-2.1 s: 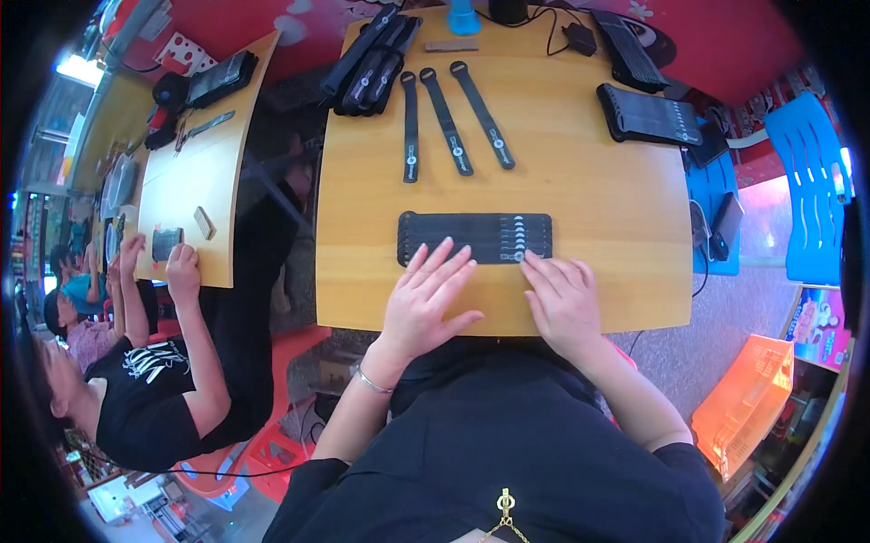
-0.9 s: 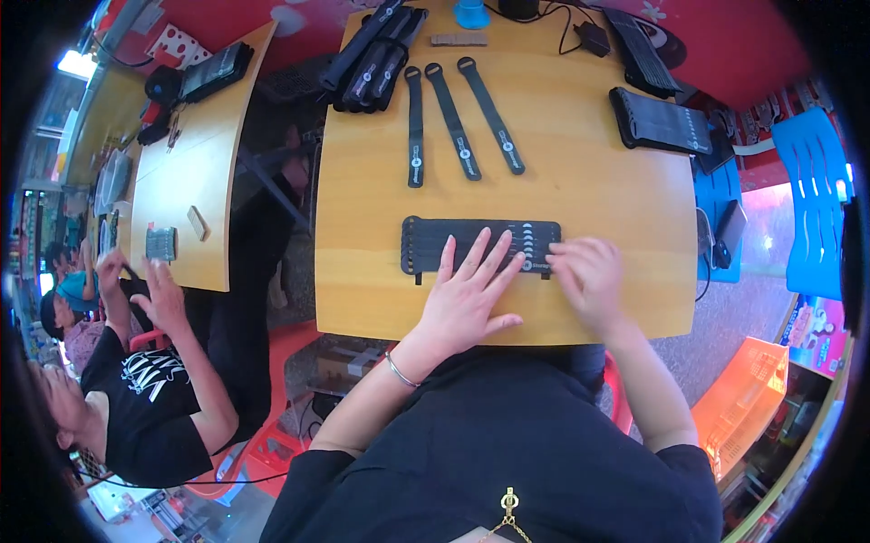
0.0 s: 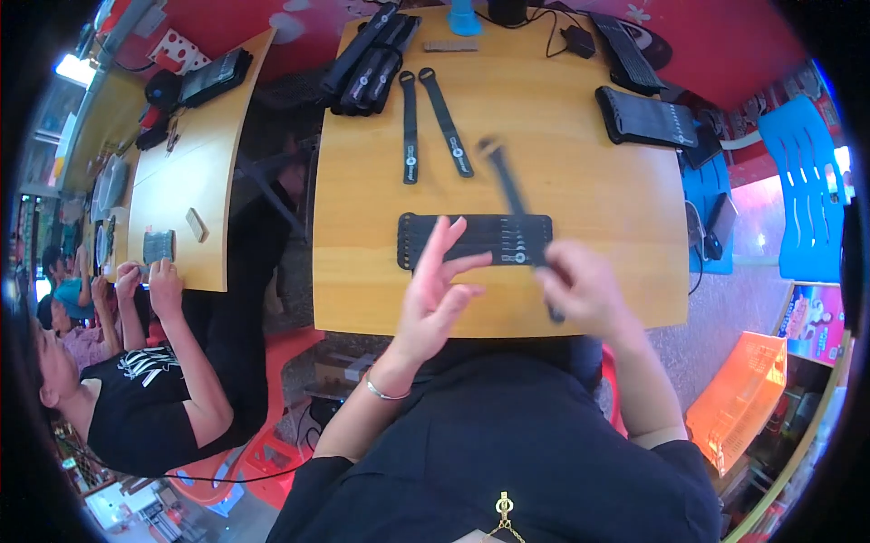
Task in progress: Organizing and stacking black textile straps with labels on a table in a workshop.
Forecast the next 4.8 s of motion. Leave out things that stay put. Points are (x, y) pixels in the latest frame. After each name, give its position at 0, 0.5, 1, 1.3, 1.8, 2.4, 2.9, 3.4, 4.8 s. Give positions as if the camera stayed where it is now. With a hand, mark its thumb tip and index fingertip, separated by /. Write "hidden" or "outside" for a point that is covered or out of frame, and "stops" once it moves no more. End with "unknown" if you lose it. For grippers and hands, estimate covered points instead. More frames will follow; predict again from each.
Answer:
black strap with white logo: (519, 217) (495, 314) (482, 274) (481, 263) stops
left hand: (477, 284)/(453, 216) (437, 302)/(442, 290) (414, 276)/(414, 262) (404, 265)/(403, 257) (403, 262)/(401, 257) (407, 264)/(398, 255) stops
right hand: (543, 270)/(549, 260) (542, 322)/(550, 310) (561, 273)/(556, 258) (561, 266)/(564, 255) stops

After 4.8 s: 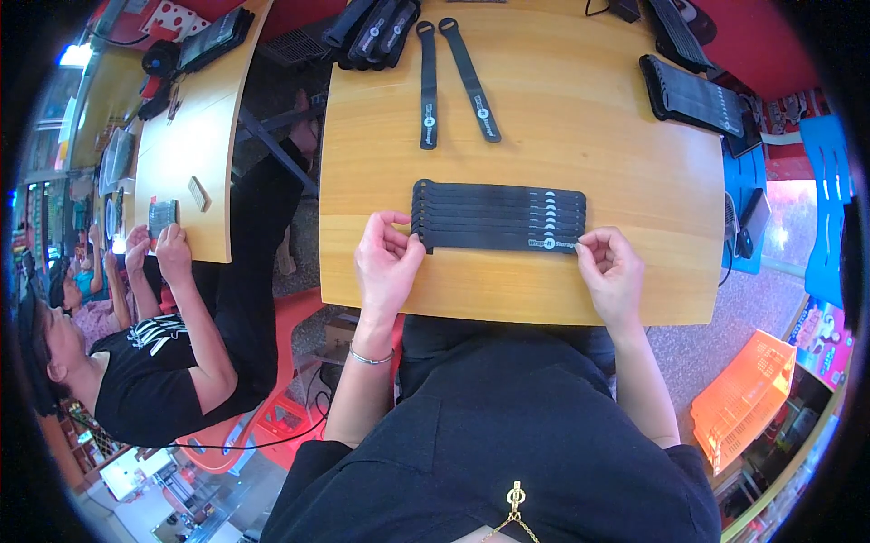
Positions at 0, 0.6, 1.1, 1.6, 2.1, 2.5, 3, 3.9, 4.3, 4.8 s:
left hand: (419, 235)/(410, 219) (418, 233)/(409, 218) (418, 234)/(409, 218) (419, 232)/(409, 218) (415, 235)/(407, 220) (418, 234)/(410, 221) (419, 235)/(409, 221) (565, 255)/(562, 245) (489, 257)/(489, 247) (533, 294)/(542, 254)

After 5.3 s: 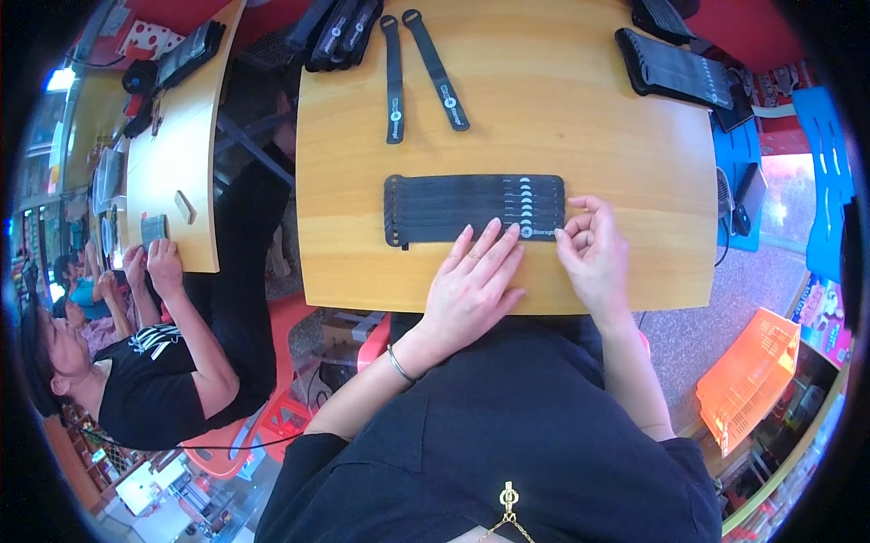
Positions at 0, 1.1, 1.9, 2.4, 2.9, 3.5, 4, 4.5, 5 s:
black strap with white logo: (436, 71) (436, 71) (436, 71) (436, 71) (436, 71) (436, 71) (436, 71) (436, 71) (494, 73)
left hand: (521, 290)/(522, 244) (544, 307)/(537, 237) (549, 317)/(535, 232) (552, 318)/(533, 226) (509, 304)/(479, 222) (460, 294)/(410, 218) (501, 299)/(477, 219) (503, 305)/(480, 222) (498, 296)/(478, 220)
right hand: (564, 228)/(577, 199) (561, 232)/(570, 208) (575, 251)/(564, 234) (567, 262)/(558, 234) (563, 256)/(555, 233) (566, 256)/(560, 231) (543, 279)/(542, 232) (517, 147)/(523, 125) (514, 102)/(525, 85)

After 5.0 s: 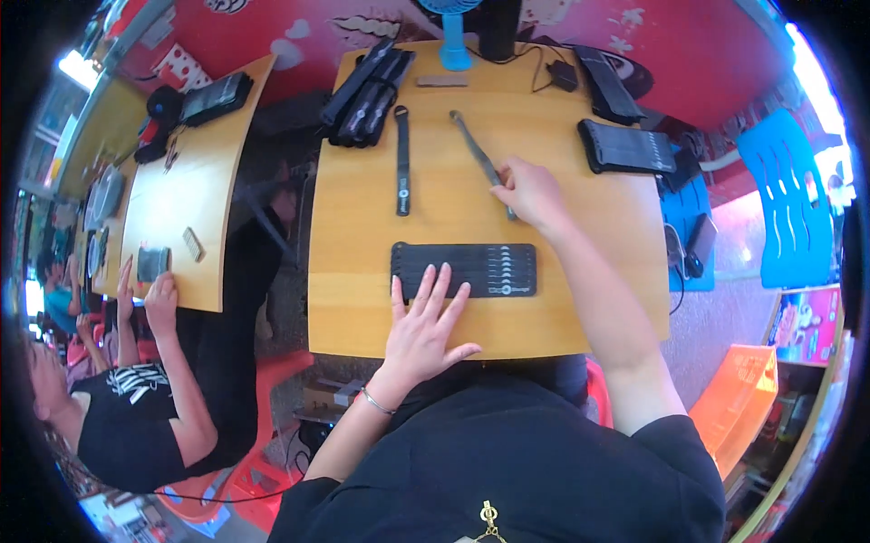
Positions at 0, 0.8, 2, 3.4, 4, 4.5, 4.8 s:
black strap with white logo: (484, 162) (482, 334) (461, 307) (475, 304) (471, 301) (465, 299) (465, 297)
left hand: (484, 344)/(468, 281) (417, 315)/(414, 302) (393, 302)/(400, 289) (408, 304)/(407, 288) (402, 298)/(399, 288) (399, 298)/(375, 268) (399, 297)/(381, 269)
right hand: (498, 186)/(507, 172) (536, 342)/(537, 330) (548, 292)/(544, 284) (558, 299)/(554, 287) (546, 299)/(546, 287) stops

